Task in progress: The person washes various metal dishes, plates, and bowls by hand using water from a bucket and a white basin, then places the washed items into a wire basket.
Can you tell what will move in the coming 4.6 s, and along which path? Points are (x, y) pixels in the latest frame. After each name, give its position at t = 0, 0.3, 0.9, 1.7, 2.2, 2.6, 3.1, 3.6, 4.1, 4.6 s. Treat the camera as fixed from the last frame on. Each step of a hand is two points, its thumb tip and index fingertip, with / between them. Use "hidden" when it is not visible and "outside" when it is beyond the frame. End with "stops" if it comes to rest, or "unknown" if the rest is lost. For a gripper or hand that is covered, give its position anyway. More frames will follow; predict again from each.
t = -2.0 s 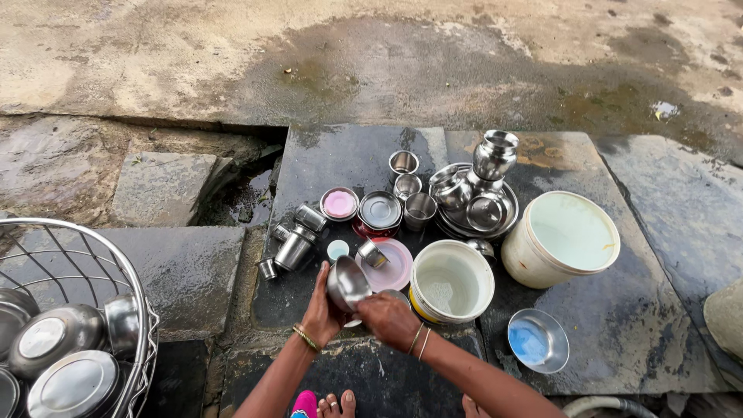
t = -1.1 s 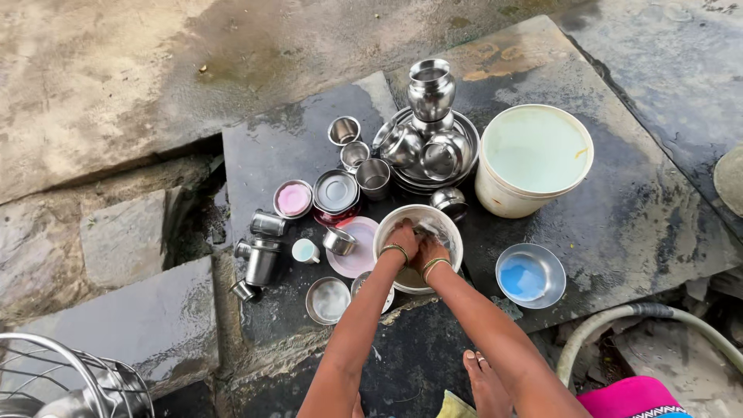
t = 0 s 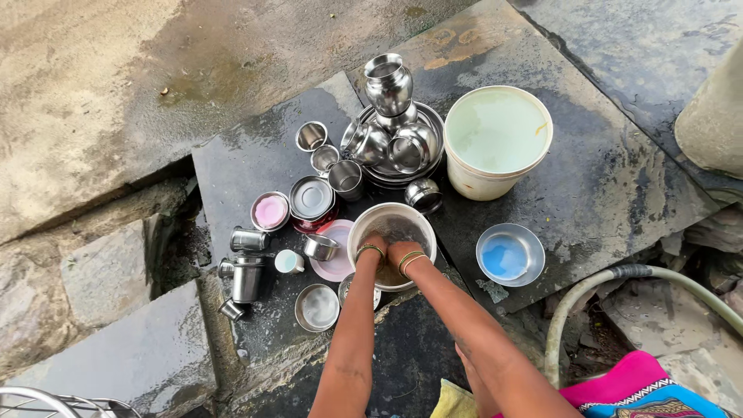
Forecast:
round steel bowl: (398, 232) (400, 232) (392, 227) (389, 233) (399, 236) (386, 263) (357, 271) (256, 360) outside outside
left hand: (381, 237)/(377, 235) (386, 232)/(383, 224) (383, 234)/(386, 223) (381, 236)/(381, 231) (393, 241)/(388, 239) (398, 240)/(402, 217) (354, 276)/(366, 226) (293, 364)/(280, 287) (239, 415)/(196, 350) outside/(146, 387)
right hand: (389, 254)/(390, 253) (393, 260)/(395, 250) (391, 254)/(390, 235) (396, 270)/(395, 264) (389, 267)/(397, 260) (388, 251)/(390, 241) (383, 220)/(374, 223) (296, 274)/(283, 279) (260, 314)/(251, 320) (278, 312)/(273, 312)

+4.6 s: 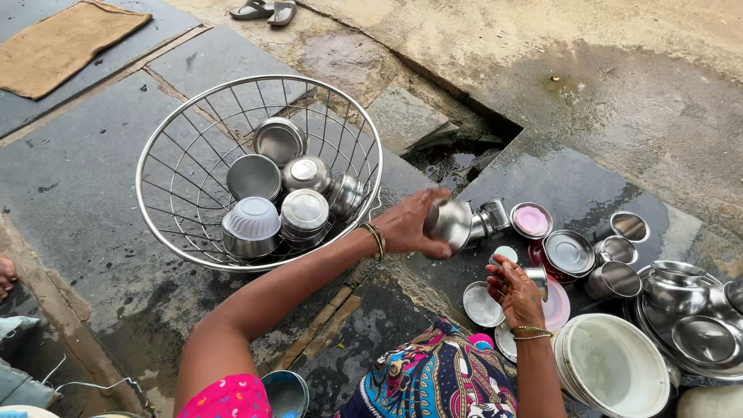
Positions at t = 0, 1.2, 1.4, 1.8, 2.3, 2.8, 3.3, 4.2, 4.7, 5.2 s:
round steel bowl: (448, 224) (310, 164) (305, 168) (312, 165) stops
shallow steel bowl: (483, 304) (483, 304) (483, 304) (483, 304) (477, 290) (486, 280) (492, 279) (469, 252) (484, 276) (486, 272)
left hand: (443, 266)/(446, 203) (318, 175)/(300, 146) (313, 173)/(294, 142) (371, 134)/(362, 108) (462, 286)/(477, 266) (476, 271)/(491, 259) (476, 270)/(485, 254) (458, 262)/(454, 240) (469, 261)/(462, 256) (485, 313)/(488, 272)
right hand: (507, 263)/(498, 257) (541, 300)/(533, 293) (537, 299)/(531, 293) (483, 318)/(482, 302) (468, 312)/(461, 299) (482, 302)/(477, 278) (489, 318)/(488, 297) (496, 265)/(505, 252) (503, 288)/(511, 267) (503, 276)/(495, 276)

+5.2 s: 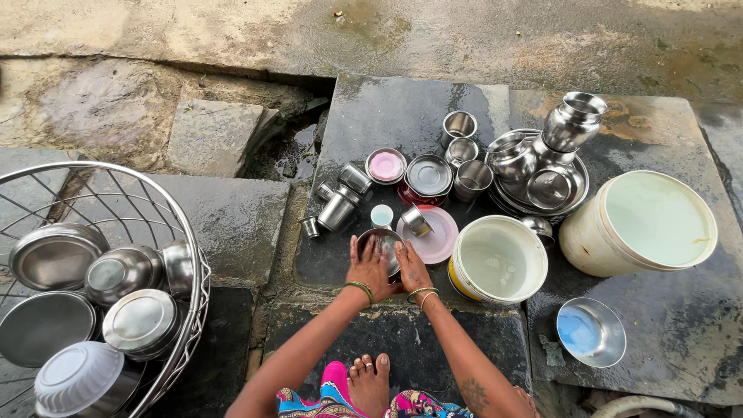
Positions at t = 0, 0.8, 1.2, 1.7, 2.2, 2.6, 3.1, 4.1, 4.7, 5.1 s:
shallow steel bowl: (381, 251) (390, 256) (377, 262) (389, 255) (394, 263) (390, 266) (393, 262) (482, 263) (480, 260) (480, 252)
left hand: (399, 290)/(383, 249) (392, 293)/(389, 288) (367, 268)/(371, 260) (385, 251)/(392, 249) (389, 262)/(399, 259) (382, 258)/(396, 257) (381, 268)/(389, 259) (376, 287)/(384, 281) (364, 293)/(371, 289) (374, 289)/(382, 285)
right hand: (397, 245)/(393, 244) (407, 247)/(394, 244) (415, 232)/(410, 233) (405, 243)/(399, 239) (382, 290)/(405, 234) (375, 294)/(405, 236) (401, 260)/(406, 237) (475, 237)/(477, 249) (460, 271)/(467, 270) (467, 275)/(467, 260)

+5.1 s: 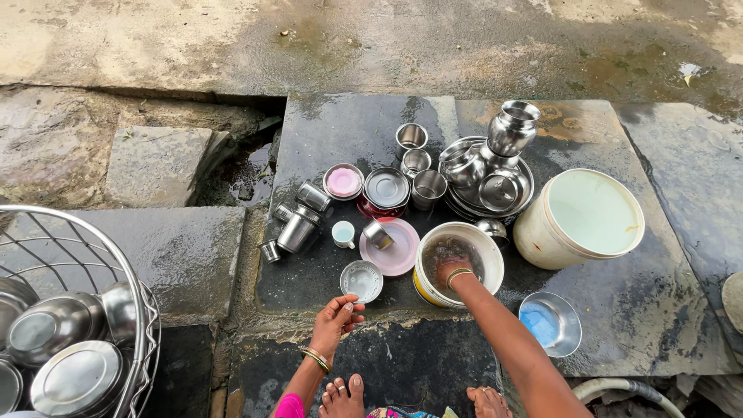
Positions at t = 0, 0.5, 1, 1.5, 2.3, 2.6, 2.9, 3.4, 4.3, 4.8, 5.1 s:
shallow steel bowl: (449, 255) (462, 259) (449, 278) (473, 282) (457, 242) (425, 242) (405, 255) (365, 276) (211, 241) (69, 302) (83, 301)
left hand: (349, 304)/(356, 299) (347, 305)/(353, 300) (381, 298)/(385, 290) (451, 246)/(458, 242) (440, 256)/(428, 212) (319, 241)/(324, 223) (118, 257)/(91, 241) (120, 315)/(46, 288) (245, 277)/(199, 216) (110, 300)/(41, 277) (121, 301)/(53, 279)
right hand: (439, 279)/(438, 264) (437, 274)/(440, 273) (448, 289)/(441, 278) (494, 300)/(489, 285) (494, 246)/(485, 230) (464, 243)/(454, 228) (443, 254)/(432, 241) (403, 270)/(390, 256) (345, 293)/(330, 264) (380, 282)/(368, 268) (378, 281)/(367, 269)

